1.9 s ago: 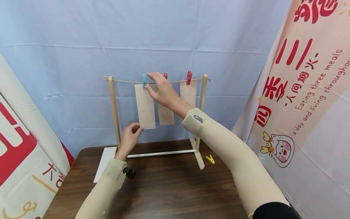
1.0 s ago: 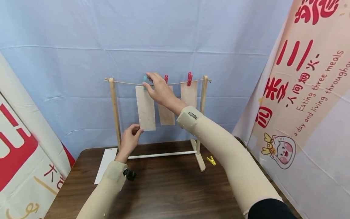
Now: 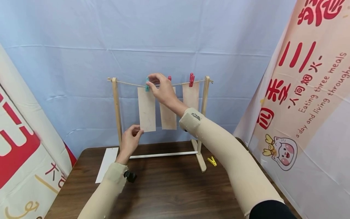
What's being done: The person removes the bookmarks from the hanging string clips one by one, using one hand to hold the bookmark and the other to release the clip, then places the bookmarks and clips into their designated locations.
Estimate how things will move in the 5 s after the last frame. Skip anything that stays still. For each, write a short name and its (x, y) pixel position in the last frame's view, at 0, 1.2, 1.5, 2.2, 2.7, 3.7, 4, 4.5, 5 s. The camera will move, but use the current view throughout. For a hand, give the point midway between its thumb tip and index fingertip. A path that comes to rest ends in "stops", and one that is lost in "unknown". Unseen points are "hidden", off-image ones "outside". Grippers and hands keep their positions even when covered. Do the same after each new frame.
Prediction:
pale wooden bookmark: (147, 109) (146, 109) (146, 110) (146, 113) (145, 115) (144, 120) (144, 121) (144, 124) (144, 127)
blue clothespin: (147, 85) (148, 85) (148, 83) (148, 81) (149, 87) (160, 104) (163, 110) (165, 119) (170, 126)
left hand: (147, 129) (146, 129) (147, 130) (146, 132) (145, 134) (144, 140) (144, 142) (144, 144) (144, 147)
right hand: (152, 81) (152, 84) (153, 83) (153, 82) (156, 89) (167, 105) (169, 111) (171, 121) (176, 127)

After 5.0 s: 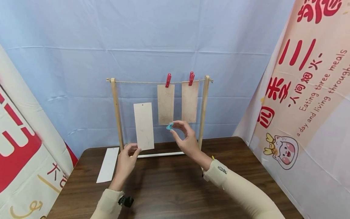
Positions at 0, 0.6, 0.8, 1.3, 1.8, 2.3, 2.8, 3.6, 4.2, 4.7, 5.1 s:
pale wooden bookmark: (144, 127) (144, 131) (143, 133) (141, 137) (138, 141) (134, 143) (130, 144) (121, 148) (112, 151) (106, 152) (103, 154)
blue clothespin: (170, 127) (178, 133) (181, 135) (186, 139) (193, 143) (201, 148) (208, 151) (212, 157) (216, 161) (218, 162) (220, 162)
left hand: (144, 147) (144, 151) (144, 153) (142, 159) (139, 162) (134, 164) (131, 165) (121, 170) (112, 173) (106, 174) (103, 175)
right hand: (176, 127) (183, 133) (186, 135) (191, 139) (197, 143) (206, 147) (212, 152) (216, 157) (218, 161) (221, 162) (222, 162)

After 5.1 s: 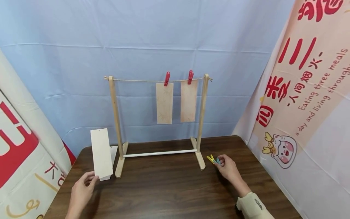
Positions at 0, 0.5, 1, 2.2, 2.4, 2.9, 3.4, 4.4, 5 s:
pale wooden bookmark: (102, 153) (102, 156) (102, 157) (104, 163) (104, 163) (103, 165) stops
left hand: (102, 174) (100, 175) (99, 175) (98, 177) (98, 177) (97, 178) (98, 179) stops
right hand: (221, 161) (221, 163) (220, 162) (219, 163) (219, 163) (219, 164) (219, 164) (216, 151) (215, 148)

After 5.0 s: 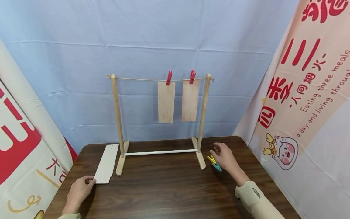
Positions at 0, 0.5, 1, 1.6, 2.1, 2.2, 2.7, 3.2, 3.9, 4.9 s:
left hand: (99, 179) (98, 179) (98, 180) (99, 180) (98, 180) (98, 178) (104, 170) (112, 163) (120, 154) (135, 143)
right hand: (216, 148) (215, 143) (213, 139) (212, 137) (212, 137) (212, 137) (212, 136) (209, 135) (206, 131) (200, 126)

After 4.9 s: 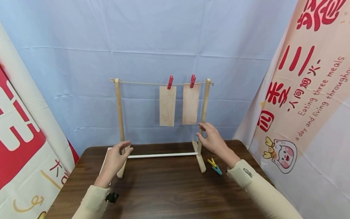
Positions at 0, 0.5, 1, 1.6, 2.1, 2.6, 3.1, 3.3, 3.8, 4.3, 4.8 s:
left hand: (136, 145) (143, 142) (147, 138) (150, 130) (152, 127) (157, 124) (160, 122) (161, 122) (163, 122) (165, 123) (166, 125)
right hand: (201, 129) (196, 124) (192, 120) (188, 113) (185, 108) (182, 104) (180, 98) (180, 95) (178, 88) (178, 83) (177, 81)

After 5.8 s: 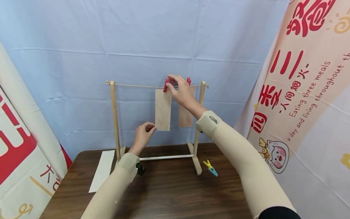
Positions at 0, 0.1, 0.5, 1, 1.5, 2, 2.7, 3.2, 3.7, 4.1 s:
pale wooden bookmark: (163, 110) (163, 111) (163, 111) (163, 112) (162, 112) (161, 111) (159, 112) (156, 114) (155, 117) (153, 119)
left hand: (161, 127) (161, 128) (161, 129) (161, 130) (160, 129) (160, 128) (158, 130) (156, 132) (154, 135) (152, 137)
right hand: (171, 80) (171, 80) (171, 82) (171, 83) (171, 84) (171, 85) (171, 83) (173, 83) (173, 86) (174, 88)

